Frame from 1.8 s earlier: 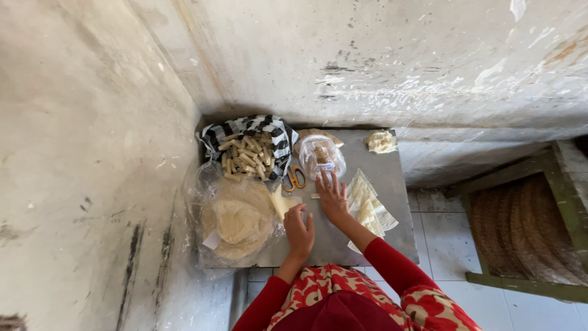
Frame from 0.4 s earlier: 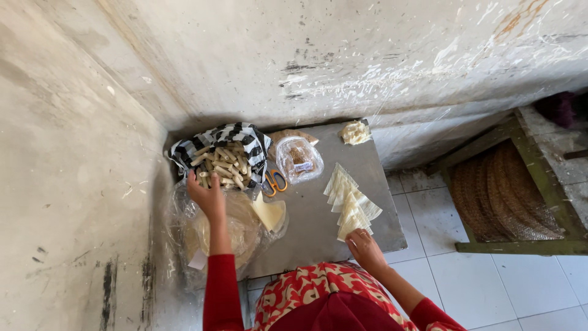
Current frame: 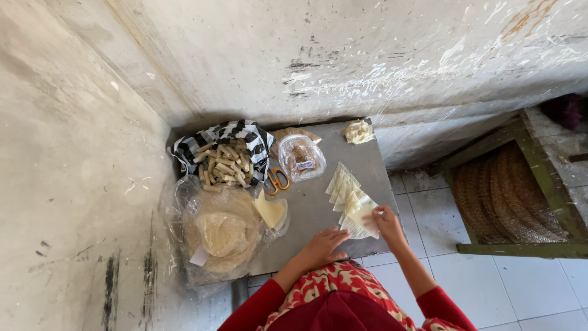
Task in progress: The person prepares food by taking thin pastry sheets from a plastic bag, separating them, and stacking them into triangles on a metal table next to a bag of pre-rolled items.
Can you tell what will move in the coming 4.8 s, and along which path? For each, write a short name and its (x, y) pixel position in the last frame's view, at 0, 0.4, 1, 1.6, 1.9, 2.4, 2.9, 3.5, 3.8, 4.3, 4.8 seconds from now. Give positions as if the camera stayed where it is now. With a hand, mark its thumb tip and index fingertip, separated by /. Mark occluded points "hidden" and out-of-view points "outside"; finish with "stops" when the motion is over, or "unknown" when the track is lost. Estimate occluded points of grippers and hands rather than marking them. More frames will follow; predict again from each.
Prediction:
triangular pastry wrapper: (366, 217) (351, 185) (314, 204) stops
small white paper scoop: (306, 165) (306, 165) (304, 164) (303, 162) (307, 161) (314, 171) (321, 208) (318, 176) (301, 160) (307, 165) (307, 165)
left hand: (344, 253)/(346, 232) (336, 245)/(336, 227) (300, 210)/(293, 208) (300, 209)/(295, 209) (300, 209)/(296, 209) (301, 209)/(296, 210) (309, 216)/(299, 211) (304, 216)/(301, 212) (302, 216)/(298, 212) (310, 221)/(305, 211) (311, 224)/(308, 213)
right hand: (374, 211)/(372, 212) (353, 177)/(354, 175) (312, 164)/(313, 158) (309, 161)/(308, 158) (313, 161)/(311, 158) (321, 171)/(320, 169) (331, 204)/(330, 201) (326, 178)/(325, 174) (309, 159)/(309, 156) (326, 214)/(329, 205) (322, 211)/(321, 208)

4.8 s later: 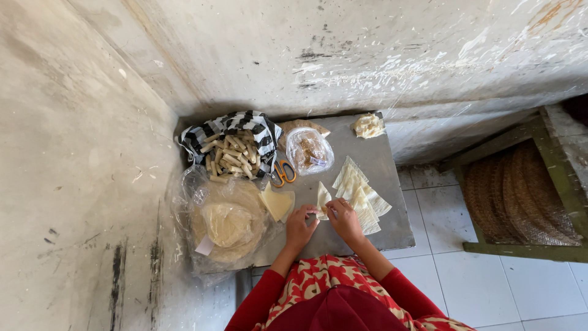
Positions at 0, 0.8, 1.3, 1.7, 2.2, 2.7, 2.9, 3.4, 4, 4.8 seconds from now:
triangular pastry wrapper: (323, 202) (322, 198) (322, 201) (322, 198) (322, 203) (317, 208) (316, 204) (312, 197) (287, 173) hidden
left hand: (318, 221)/(315, 210) (319, 209)/(317, 206) (318, 213)/(316, 207) (317, 204)/(313, 202) (318, 210)/(317, 209) (313, 213)/(305, 202) (303, 210)/(295, 200) (308, 207)/(305, 197) (283, 180)/(283, 177) (341, 230)/(348, 218)
right hand: (329, 209)/(329, 206) (323, 210)/(326, 201) (328, 215)/(328, 209) (330, 208)/(329, 204) (331, 209)/(329, 207) (334, 226)/(325, 210) (324, 208)/(317, 190) (348, 205)/(341, 200) (359, 234)/(359, 230) (359, 233)/(357, 229)

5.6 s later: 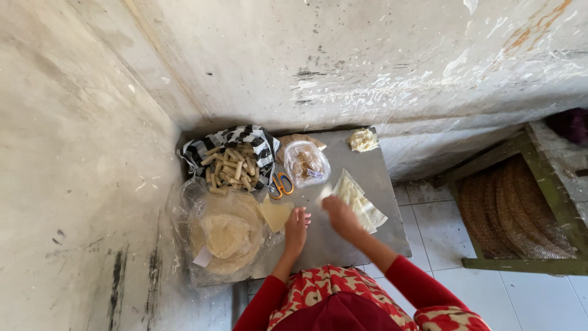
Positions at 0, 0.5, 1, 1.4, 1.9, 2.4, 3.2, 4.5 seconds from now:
triangular pastry wrapper: (325, 193) (317, 219) (315, 221) (316, 222) (314, 221) (310, 221) (312, 220) (311, 213)
small white paper scoop: (314, 173) (315, 174) (309, 168) (311, 170) (320, 191) (314, 227) (333, 199) (333, 199)
left hand: (305, 211)/(307, 211) (306, 219)/(301, 213) (304, 224)/(303, 217) (309, 226)/(303, 216) (306, 228)/(301, 216) (304, 235)/(299, 220) (308, 240)/(307, 230) (309, 223)/(307, 221)
right hand: (330, 205)/(324, 203) (318, 176)/(322, 170) (313, 168)/(316, 163) (314, 168)/(313, 166) (326, 192)/(323, 190) (325, 232)/(318, 226) (320, 232)/(322, 227) (317, 224)/(317, 220)

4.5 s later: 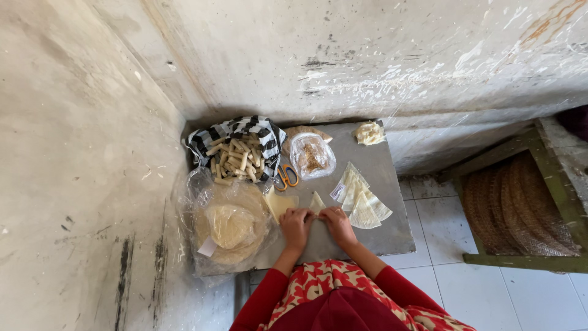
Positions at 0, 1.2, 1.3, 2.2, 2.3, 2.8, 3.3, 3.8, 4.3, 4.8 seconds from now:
triangular pastry wrapper: (316, 207) (314, 197) (317, 195) (228, 159) hidden hidden hidden hidden hidden hidden
triangular pastry wrapper: hidden hidden hidden (363, 211) (363, 208) (326, 205) (325, 209) stops
small white paper scoop: (337, 192) (337, 192) (337, 192) (337, 192) (337, 192) (337, 192) (333, 196) (319, 167) (316, 167) (322, 168)
left hand: (314, 216)/(312, 214) (311, 207)/(305, 193) (314, 205)/(311, 192) (235, 162)/(228, 155) (243, 163)/(235, 155) (303, 196)/(300, 191) (318, 215)/(309, 210) stops
right hand: (322, 218)/(322, 214) (324, 198)/(317, 178) (339, 206)/(330, 187) (361, 230)/(360, 225) (362, 225)/(363, 220) (329, 217)/(327, 209) (335, 197)/(332, 191) (320, 163)/(320, 163) (320, 160)/(320, 159) (326, 165)/(325, 165)

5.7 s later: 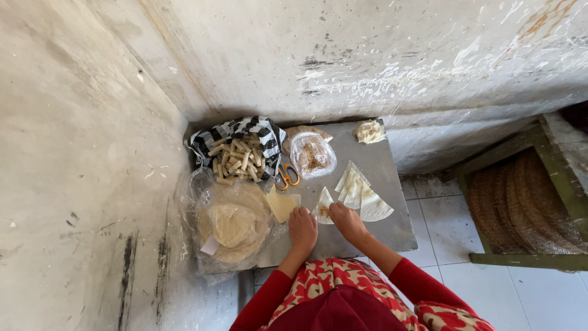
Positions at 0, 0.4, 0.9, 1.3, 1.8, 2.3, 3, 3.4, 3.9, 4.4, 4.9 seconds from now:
small white paper scoop: (329, 211) (338, 214) (357, 197) (360, 217) stops
left hand: (315, 218)/(308, 211) (316, 217)/(311, 214) (312, 227)/(308, 216) (312, 229)/(309, 218) (313, 226)/(308, 216) (314, 226)/(309, 214) (317, 223)/(316, 220) (317, 213)/(314, 211) stops
right hand: (331, 212)/(334, 212) (341, 208)/(341, 208) (354, 205)/(351, 195) (332, 224)/(338, 217) (328, 222)/(333, 214) (329, 221)/(332, 211) (325, 229)/(326, 215) (323, 216)/(329, 206) (325, 221)/(326, 216) (326, 215)/(326, 210) (327, 214)/(327, 212)

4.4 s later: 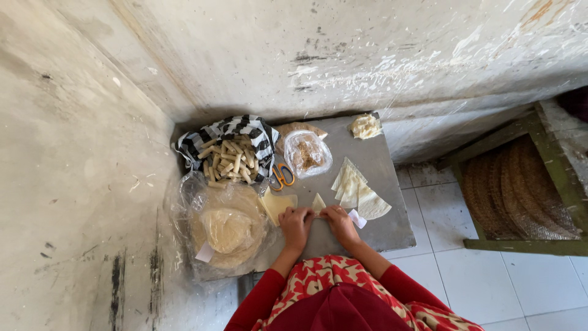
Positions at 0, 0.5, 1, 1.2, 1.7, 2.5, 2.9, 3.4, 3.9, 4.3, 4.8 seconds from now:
triangular pastry wrapper: (318, 208) (318, 212) (312, 202) (313, 198) (317, 195) hidden hidden hidden hidden hidden hidden
triangular pastry wrapper: (372, 204) (372, 204) (372, 204) (372, 204) (371, 205) (368, 202) (372, 200) (320, 198) (323, 204) stops
small white paper scoop: (357, 219) (357, 219) (357, 219) (357, 219) (357, 219) (357, 219) (357, 219) (357, 219) (353, 213) (317, 162) (309, 159)
left hand: (314, 216)/(311, 212) (315, 218)/(309, 214) (302, 210)/(295, 202) (306, 211)/(300, 202) (317, 200)/(315, 191) (239, 151)/(229, 146) (354, 230)/(354, 208) (301, 195)/(310, 198) (314, 208)/(311, 192) (311, 210)/(305, 195) (314, 210)/(306, 195)
right hand: (324, 216)/(323, 212) (324, 215)/(325, 212) (320, 204)/(314, 184) (330, 198)/(320, 175) (374, 220)/(373, 214) (372, 218)/(371, 214) (382, 200)/(384, 197) (327, 208)/(322, 202) (358, 212)/(357, 208) (321, 162)/(319, 157) (312, 157)/(311, 152)

